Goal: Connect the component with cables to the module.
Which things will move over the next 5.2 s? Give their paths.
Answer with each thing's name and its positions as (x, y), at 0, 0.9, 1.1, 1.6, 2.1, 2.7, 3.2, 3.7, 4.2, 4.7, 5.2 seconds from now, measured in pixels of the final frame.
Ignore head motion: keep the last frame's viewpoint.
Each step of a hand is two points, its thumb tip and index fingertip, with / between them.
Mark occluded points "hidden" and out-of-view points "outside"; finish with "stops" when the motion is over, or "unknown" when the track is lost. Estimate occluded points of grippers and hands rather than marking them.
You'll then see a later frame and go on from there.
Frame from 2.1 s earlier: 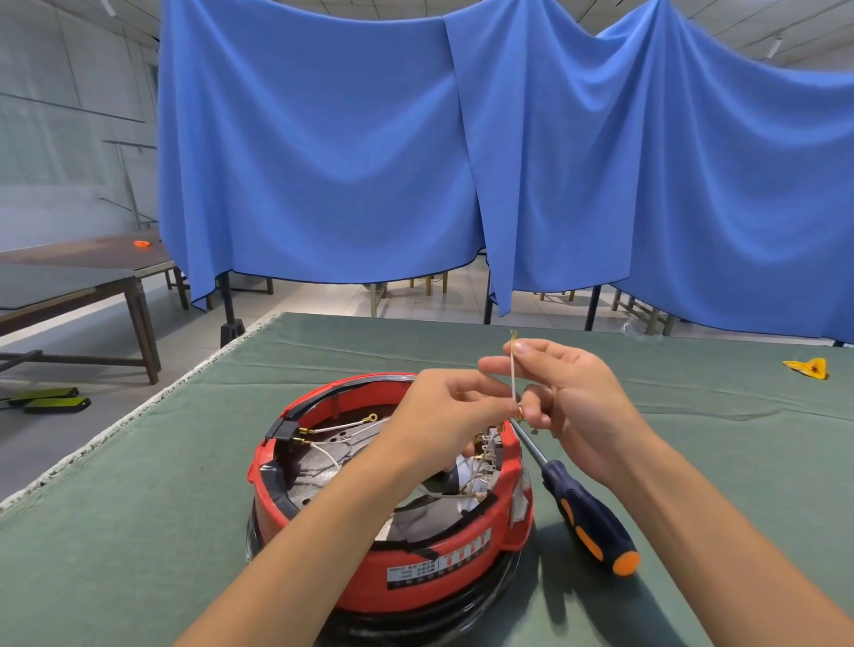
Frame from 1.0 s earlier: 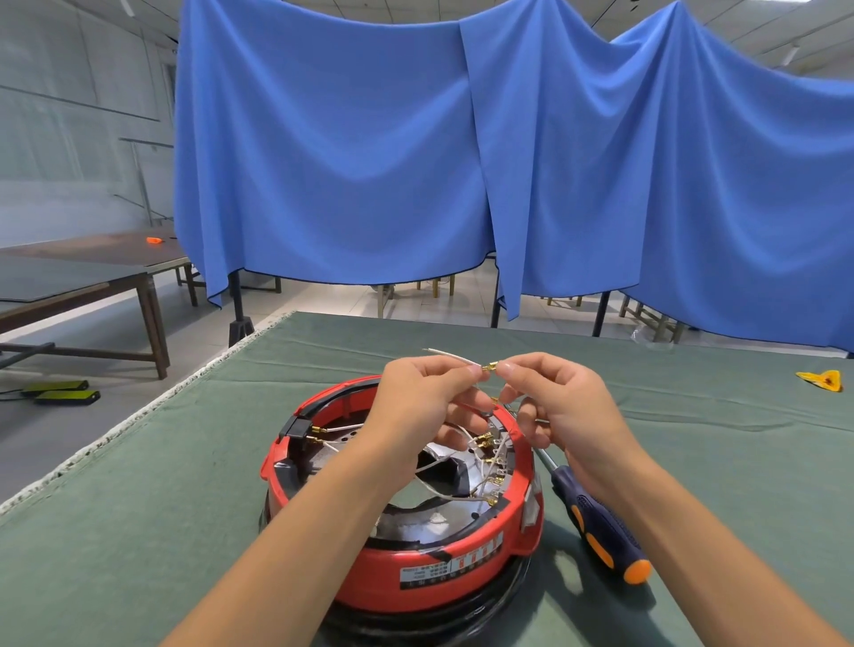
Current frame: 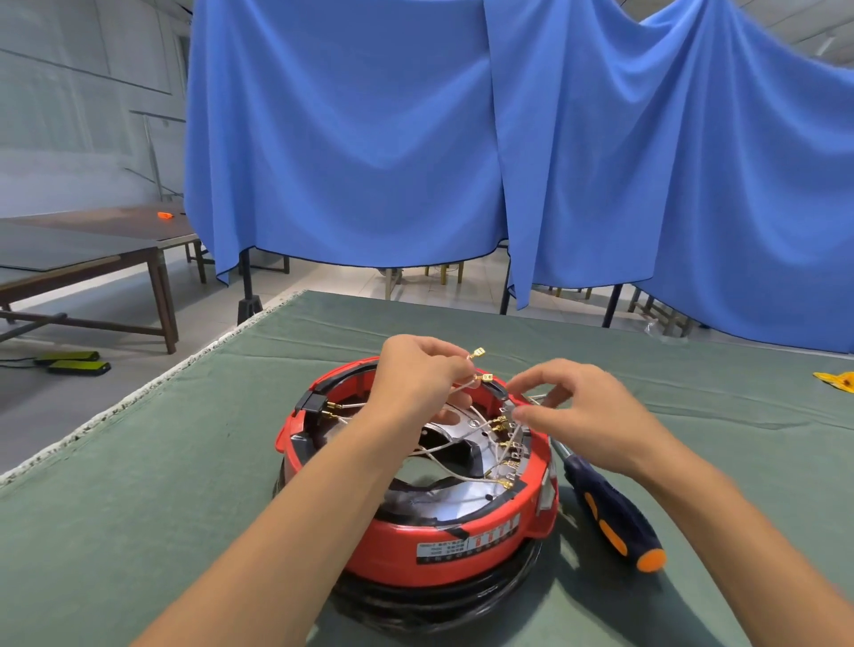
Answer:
round red and black appliance base module: (416, 486) (416, 486) (416, 486) (416, 486) (405, 484) (414, 509) stops
short white wire with brass terminals: (456, 391) (476, 406) (474, 418) (458, 439) (464, 452) (440, 473) (441, 472) (444, 470) (450, 474) (453, 477) (455, 484)
short white wire with brass terminals: (466, 359) (529, 400) (544, 393) (533, 390) (526, 379) (527, 380) (527, 382) (524, 380) (526, 381) (532, 375) (531, 375)
left hand: (470, 365)/(474, 361) (476, 391)/(490, 396) (480, 387)/(492, 401) (492, 416)/(493, 432) (485, 425)/(485, 445) (489, 431)/(477, 438) (501, 434)/(481, 427) (501, 436)/(484, 430) (499, 429)/(493, 432) (496, 428)/(493, 432) (499, 427)/(501, 438)
right hand: (509, 404)/(502, 393) (547, 408)/(533, 426) (540, 397)/(539, 414) (509, 398)/(547, 419) (505, 397)/(540, 407) (497, 402)/(529, 413) (493, 402)/(524, 413) (496, 402)/(531, 411) (496, 402)/(529, 412) (501, 403)/(547, 404) (497, 402)/(545, 404)

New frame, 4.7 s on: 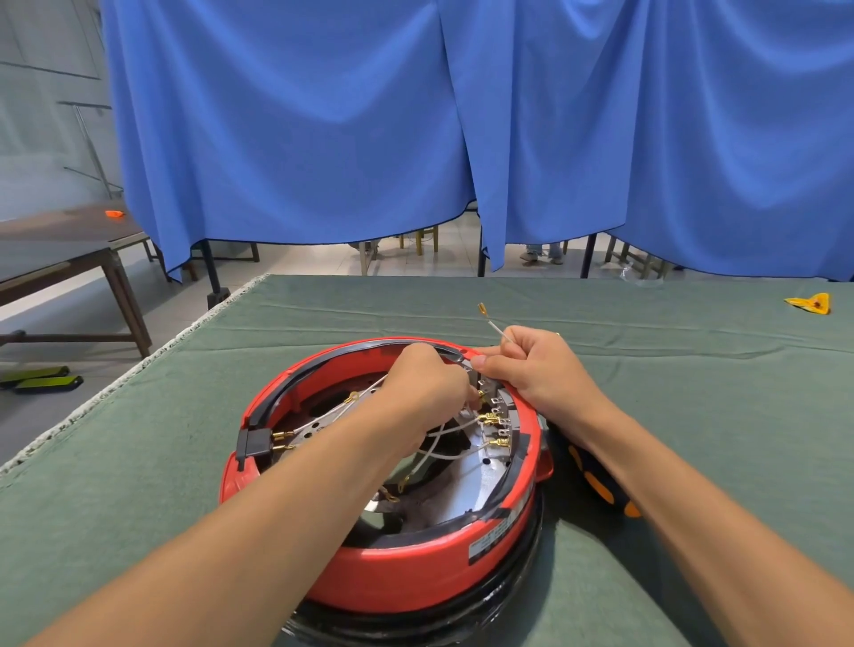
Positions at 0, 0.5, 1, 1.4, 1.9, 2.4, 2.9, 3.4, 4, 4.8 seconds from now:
short white wire with brass terminals: (431, 448) (434, 455) (424, 453) (432, 455) (431, 431) hidden hidden hidden hidden hidden
left hand: (471, 393)/(467, 397) (474, 391)/(477, 403) (472, 389)/(475, 396) (471, 386)/(472, 395) (451, 378)/(458, 388) (483, 409)/(489, 409) (473, 407)/(480, 408) (468, 406)/(486, 409) (466, 398)/(477, 404) (473, 389)/(476, 383)
right hand: (475, 366)/(520, 362) (471, 366)/(519, 361) (469, 355)/(536, 366) (473, 355)/(538, 374) (473, 355)/(535, 372) (474, 360)/(545, 371) (474, 358)/(545, 374) (475, 359)/(544, 371) (477, 357)/(547, 377) (481, 355)/(540, 377)

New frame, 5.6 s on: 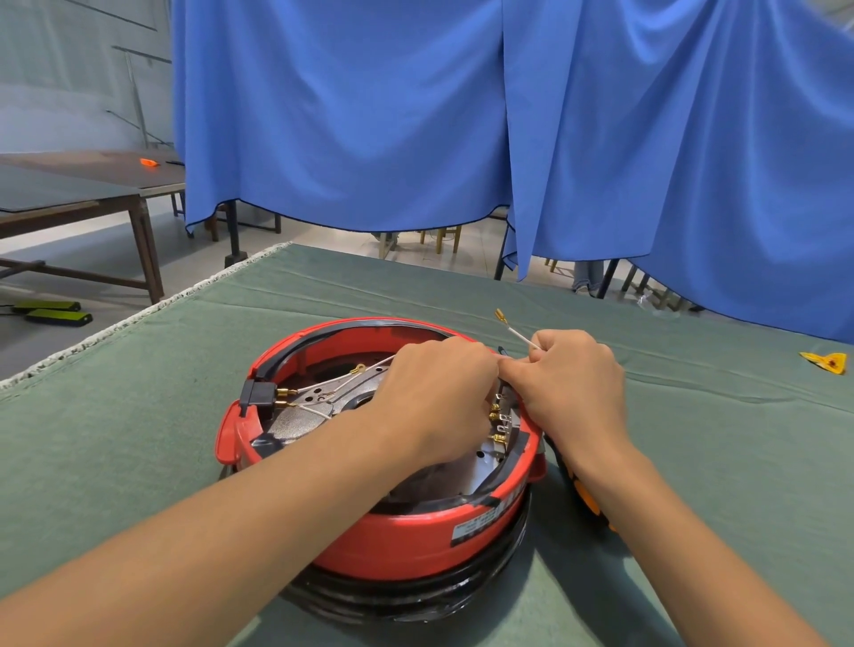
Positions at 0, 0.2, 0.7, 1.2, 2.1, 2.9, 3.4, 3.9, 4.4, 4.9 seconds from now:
round red and black appliance base module: (383, 464) (384, 463) (385, 463) (388, 464) (388, 464) (400, 469) (394, 470) (392, 469) (389, 474) (385, 472)
short white wire with brass terminals: (526, 340) (526, 340) (528, 339) (532, 334) (458, 382) (437, 431) (439, 421) (460, 410) (436, 456) (437, 458)
left hand: (482, 386)/(490, 385) (484, 382)/(490, 381) (483, 386)/(487, 389) (472, 330)/(487, 343) (479, 341)/(484, 354) (484, 406)/(478, 409) (491, 404)/(476, 404) (483, 402)/(487, 414) (472, 397)/(482, 421) (482, 400)/(489, 422)
right hand: (491, 349)/(547, 379) (492, 353)/(549, 375) (510, 358)/(553, 375) (505, 311)/(538, 365) (526, 330)/(534, 350) (484, 353)/(483, 355) (485, 352)/(482, 356) (485, 348)/(489, 358) (491, 351)/(535, 404) (489, 356)/(528, 404)

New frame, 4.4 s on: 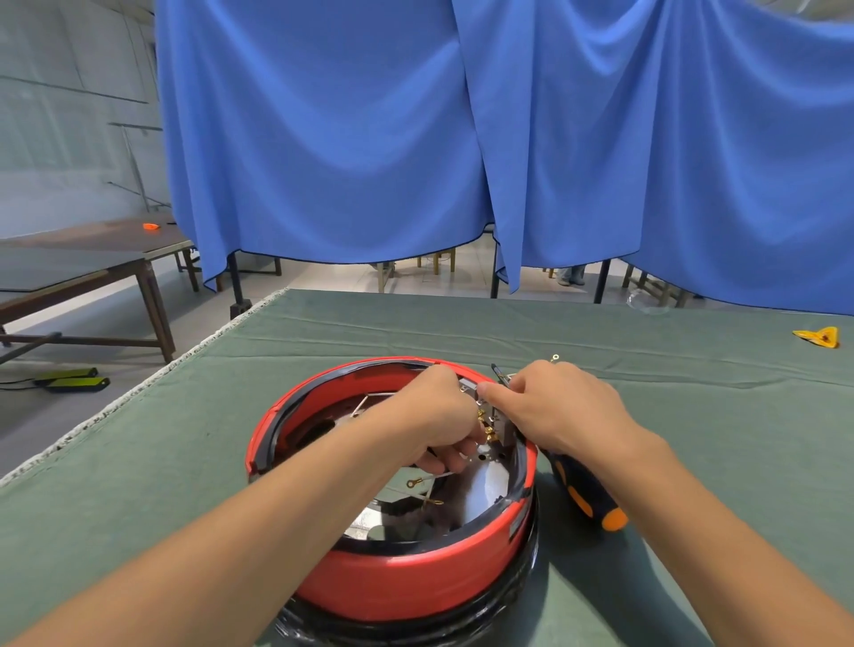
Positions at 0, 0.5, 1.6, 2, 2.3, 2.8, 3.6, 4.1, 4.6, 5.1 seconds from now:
round red and black appliance base module: (392, 500) (392, 499) (388, 494) (393, 472) stops
branched white cable with several brass connectors: (552, 360) (552, 360) (552, 360) (552, 360) (526, 360) (571, 315) (547, 288) (542, 312) (546, 294) (486, 327)
left hand: (462, 417)/(475, 439) (472, 420)/(480, 439) (471, 369)/(474, 360) (473, 365)/(495, 357) (460, 369)/(490, 359) (474, 355)/(484, 358) (469, 336)/(470, 362) (494, 344)/(489, 368) (457, 309)/(466, 320) (430, 313)/(434, 319)
right hand: (474, 373)/(522, 417) (474, 377)/(516, 418) (474, 372)/(527, 415) (566, 374)/(567, 385) (540, 388)/(538, 377) (545, 373)/(551, 377) (537, 306)/(524, 291) (497, 330)/(490, 321) (518, 323)/(515, 327) (476, 336)/(479, 348)

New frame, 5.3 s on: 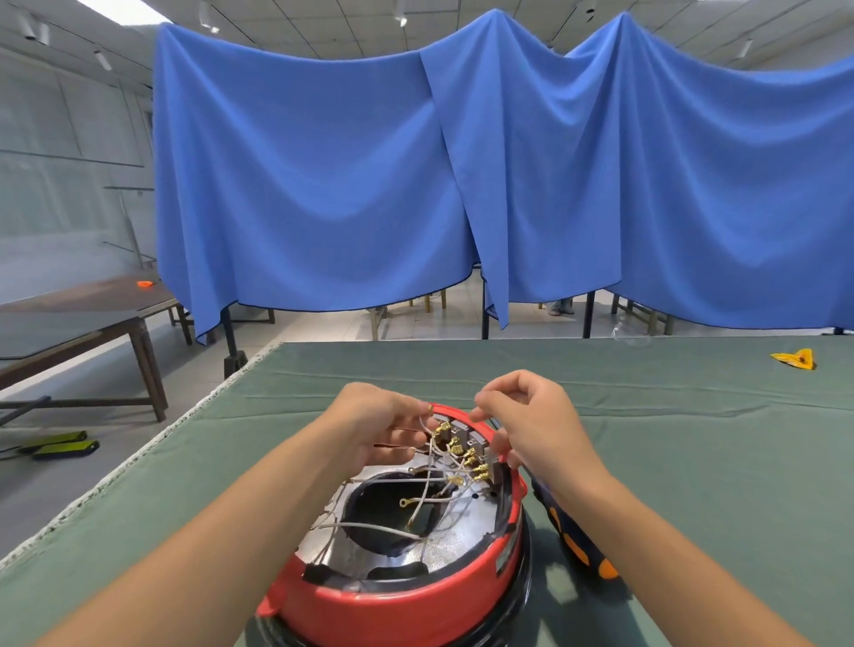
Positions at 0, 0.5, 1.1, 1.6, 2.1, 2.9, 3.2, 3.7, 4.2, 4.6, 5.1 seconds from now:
round red and black appliance base module: (394, 531) (396, 526) (389, 551) (385, 556) (386, 557) (386, 558) (386, 562) (386, 564) (383, 562) (379, 560) (375, 563)
branched white cable with several brass connectors: (438, 446) (439, 453) (442, 477) (443, 480) (445, 478) (445, 475) (447, 479) (446, 477) (453, 479) stops
left hand: (428, 409)/(433, 414) (435, 434)/(434, 440) (438, 443)/(434, 449) (426, 450)/(426, 456) (431, 448)/(434, 453) (432, 442)/(431, 451) (435, 449)/(434, 453) (440, 444)/(434, 449) (432, 419)/(434, 424) (456, 450)/(453, 457) (453, 441)/(447, 450)
right hand: (479, 394)/(480, 398) (467, 393)/(460, 392) (467, 423)/(447, 418) (470, 426)/(447, 421) (470, 425)/(447, 420) (458, 425)/(443, 429) (460, 430)/(443, 431) (464, 434)/(444, 430) (466, 434)/(441, 432) (475, 424)/(461, 432) (476, 423)/(464, 433)

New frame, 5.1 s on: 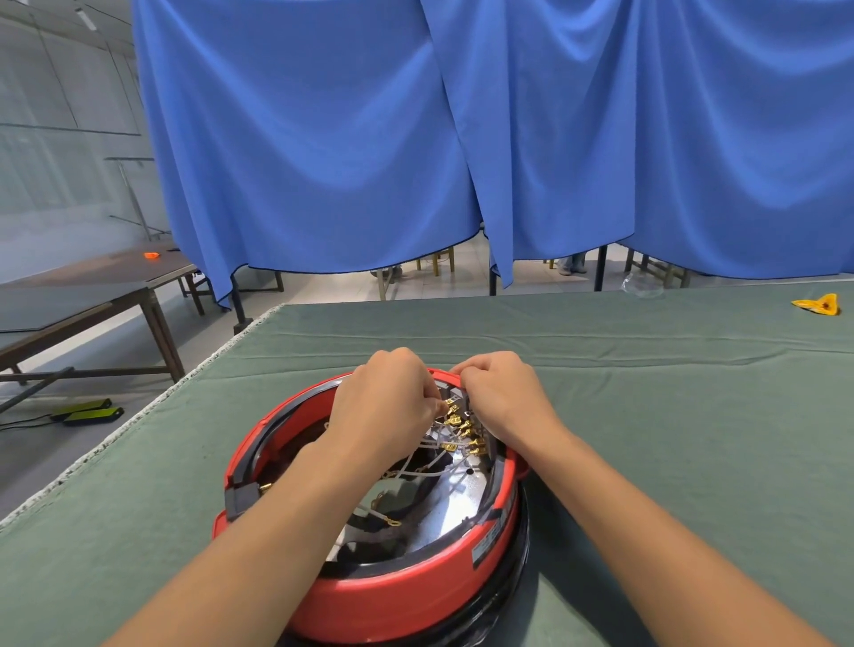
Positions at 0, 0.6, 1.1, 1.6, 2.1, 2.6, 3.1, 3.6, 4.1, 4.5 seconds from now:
branched white cable with several brass connectors: (446, 426) (444, 427) (447, 427) (451, 426) (453, 423) (452, 424) (457, 424) (463, 422) stops
left hand: (448, 391)/(442, 401) (443, 392)/(441, 400) (445, 391)/(438, 400) (435, 386)/(432, 393) (434, 392)/(436, 400) (440, 388)/(441, 397) (445, 385)/(437, 384) (440, 389)/(437, 387) (447, 389)/(443, 389) (461, 386)/(464, 393)
right hand: (472, 374)/(461, 385) (471, 370)/(445, 380) (474, 372)/(448, 376) (473, 377)/(444, 377) (474, 379)/(446, 379) (473, 378)/(445, 380) (476, 381)/(447, 379) (476, 375)/(469, 364) (478, 375)/(472, 372) (476, 375)/(472, 372)

